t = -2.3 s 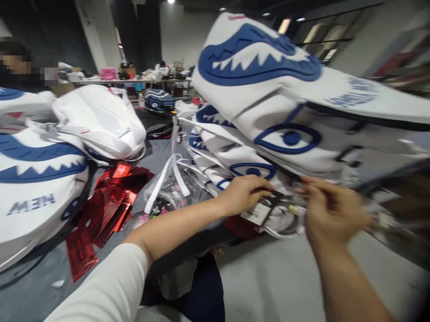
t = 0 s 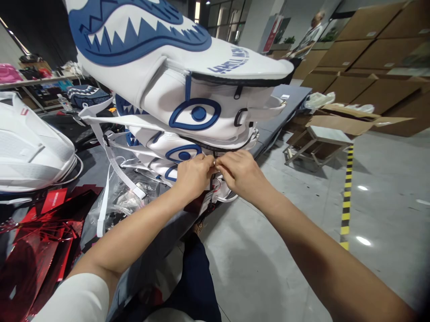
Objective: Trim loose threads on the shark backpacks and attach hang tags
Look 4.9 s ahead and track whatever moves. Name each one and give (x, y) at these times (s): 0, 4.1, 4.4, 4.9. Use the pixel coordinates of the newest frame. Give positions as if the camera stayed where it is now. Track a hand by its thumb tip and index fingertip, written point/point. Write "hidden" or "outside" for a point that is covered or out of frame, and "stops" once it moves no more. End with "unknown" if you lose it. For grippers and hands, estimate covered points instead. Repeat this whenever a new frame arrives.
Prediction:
red hang tag set with barcode label: (207, 197) hidden (201, 189) (201, 189)
left hand: (212, 167)/(209, 168) (25, 232)/(16, 232) (31, 224)/(19, 222) (33, 205)/(1, 196)
right hand: (219, 166)/(217, 171) (103, 221)/(103, 220) (52, 235)/(53, 235) (71, 202)/(73, 206)

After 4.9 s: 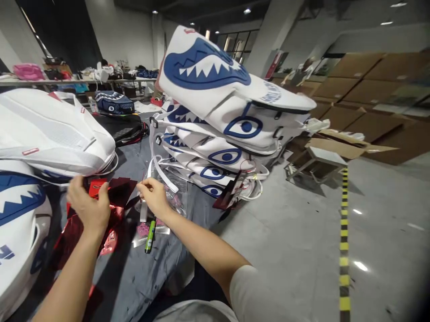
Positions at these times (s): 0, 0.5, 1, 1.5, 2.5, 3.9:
red hang tag set with barcode label: hidden (209, 175) (256, 155) (284, 168) (280, 166) (270, 166)
left hand: (110, 183)/(90, 173) (225, 163)/(229, 154) (265, 142)/(261, 145) (292, 154)/(284, 135) (286, 148)/(287, 147) (274, 151)/(270, 151)
right hand: (138, 185)/(136, 189) (261, 148)/(267, 145) (294, 134)/(285, 132) (336, 118)/(323, 126) (307, 128)/(296, 133) (289, 144)/(292, 150)

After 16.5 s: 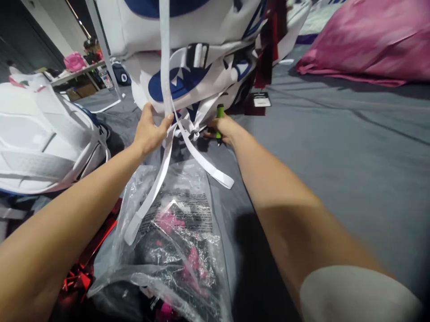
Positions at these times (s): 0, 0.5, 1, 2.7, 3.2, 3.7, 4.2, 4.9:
stack of white shark backpacks: (191, 49) (180, 59) outside stops
green pen-shaped tool: (220, 123) (209, 113) outside hidden hidden hidden hidden hidden
left hand: (174, 117)/(161, 108) (178, 123)/(172, 110) outside unknown
right hand: (207, 125)/(209, 113) (194, 117)/(196, 112) (186, 289)/(194, 258) unknown

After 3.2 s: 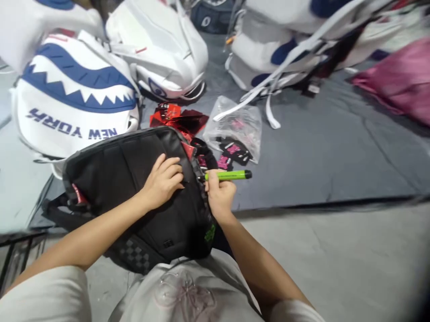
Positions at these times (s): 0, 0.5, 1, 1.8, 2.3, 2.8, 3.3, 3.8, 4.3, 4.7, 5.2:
green pen-shaped tool: (228, 175) (208, 178) (207, 177) (209, 192) outside (180, 227) (173, 230) (187, 196) (179, 182) (186, 188) (186, 185)
black backpack with checkered trim: (138, 197) (131, 189) (130, 190) (144, 219) (136, 300) (178, 232) (181, 228) (171, 231) (165, 236) (177, 240) (179, 233)
left hand: (182, 181)/(180, 179) (182, 179)/(178, 178) (183, 180)/(178, 178) (178, 185)/(173, 173) (189, 277)/(161, 275) unknown
right hand: (208, 168)/(204, 182) (190, 175)/(189, 178) (190, 175)/(189, 178) (193, 185)/(191, 180) (195, 295)/(191, 304) (165, 217)/(163, 206) (163, 221)/(161, 212) (175, 196)/(176, 181) (177, 180)/(175, 166) (191, 190)/(181, 166) (189, 187)/(183, 166)

